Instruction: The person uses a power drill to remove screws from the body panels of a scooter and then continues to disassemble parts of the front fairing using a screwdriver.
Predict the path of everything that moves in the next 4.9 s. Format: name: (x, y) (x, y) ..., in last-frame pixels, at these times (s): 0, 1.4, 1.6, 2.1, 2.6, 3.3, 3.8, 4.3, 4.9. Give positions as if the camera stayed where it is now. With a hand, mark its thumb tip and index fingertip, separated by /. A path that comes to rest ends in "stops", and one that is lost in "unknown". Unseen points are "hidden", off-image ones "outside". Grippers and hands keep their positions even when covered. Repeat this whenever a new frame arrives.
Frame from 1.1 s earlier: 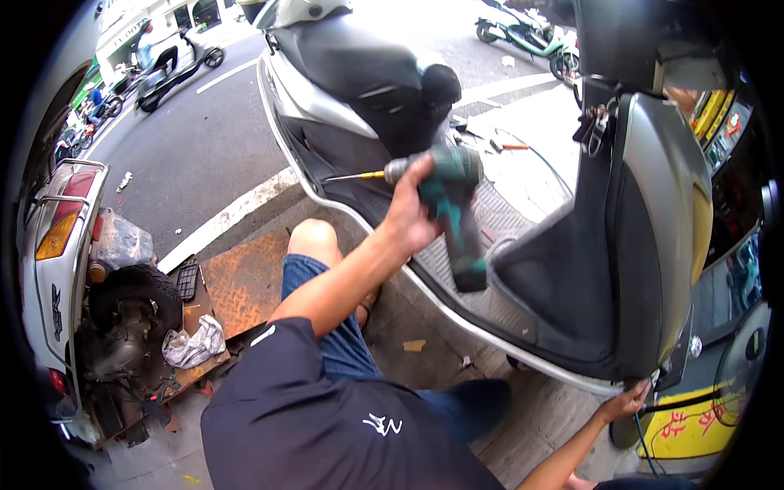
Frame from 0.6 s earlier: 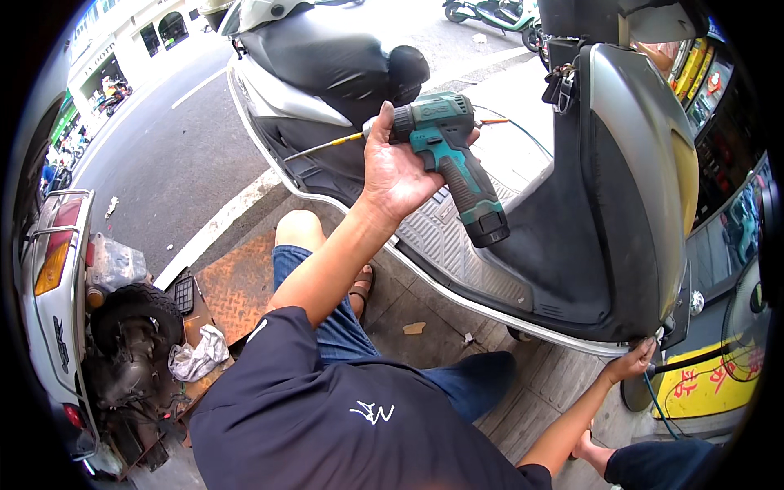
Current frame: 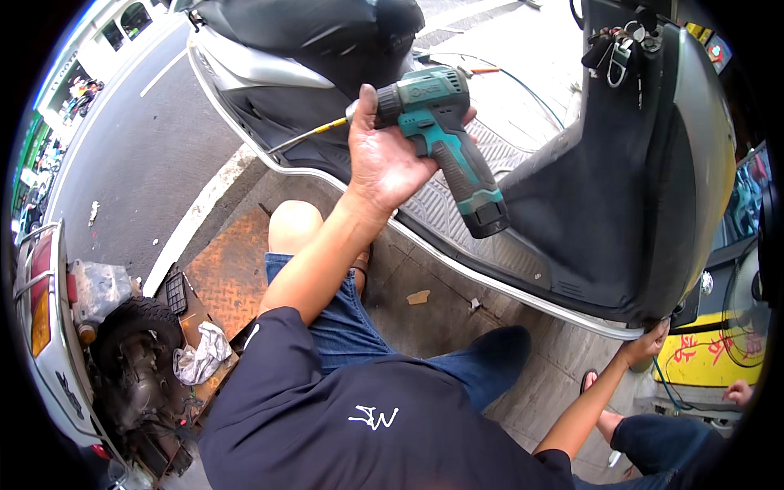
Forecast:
teal and black cordless drill: (441, 129) (473, 197) (473, 196) (452, 188) (453, 215) (440, 165) stops
left hand: (356, 79)/(440, 76) (484, 157)/(495, 179) (486, 153)/(500, 177) (457, 150)/(469, 163) (472, 184)/(473, 196) (456, 161)/(449, 152) (453, 220)/(464, 194) (466, 227)/(474, 208) (424, 195)/(427, 193)
right hand: (664, 322)/(667, 317) (732, 270)/(717, 291) (734, 140)/(735, 144) (686, 26)/(677, 47) (684, 22)/(676, 43) outside/(654, 19) unknown

